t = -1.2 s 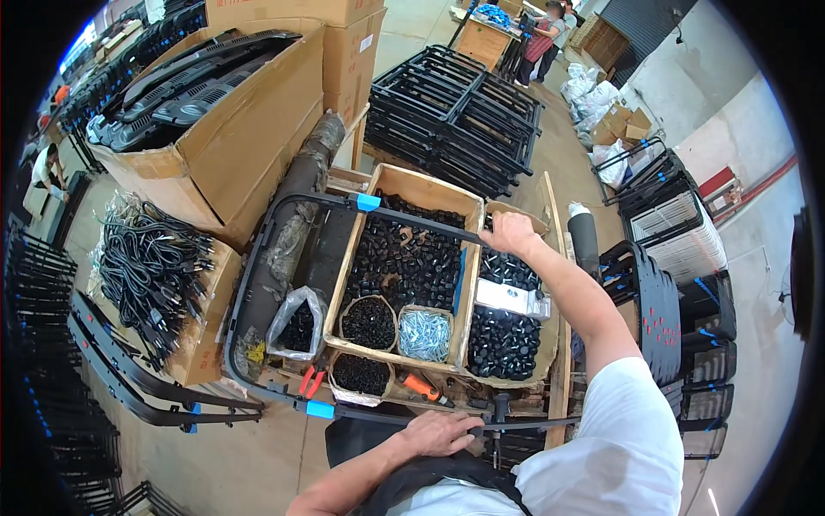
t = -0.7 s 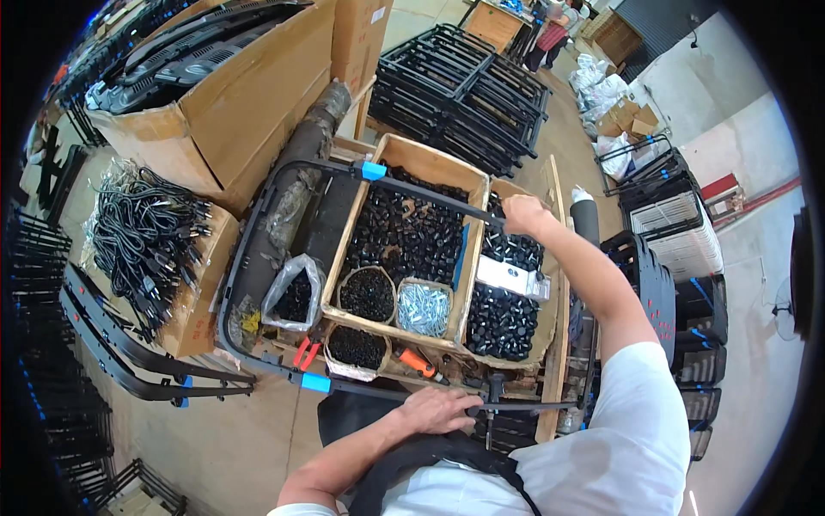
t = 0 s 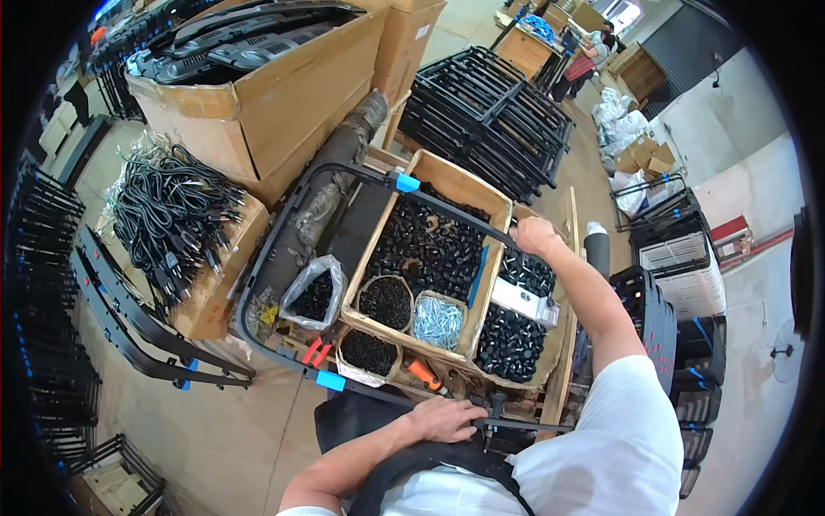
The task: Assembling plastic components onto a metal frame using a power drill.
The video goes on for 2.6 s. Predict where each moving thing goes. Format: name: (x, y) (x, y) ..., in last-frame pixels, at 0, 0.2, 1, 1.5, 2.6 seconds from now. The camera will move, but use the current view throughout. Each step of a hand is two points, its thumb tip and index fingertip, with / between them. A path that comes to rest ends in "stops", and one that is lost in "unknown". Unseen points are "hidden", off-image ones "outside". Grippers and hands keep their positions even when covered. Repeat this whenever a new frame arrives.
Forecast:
right hand: (513, 239)/(523, 238) (506, 226)/(519, 227) (521, 256)/(528, 250) (525, 244)/(527, 242) (518, 242)/(519, 237)

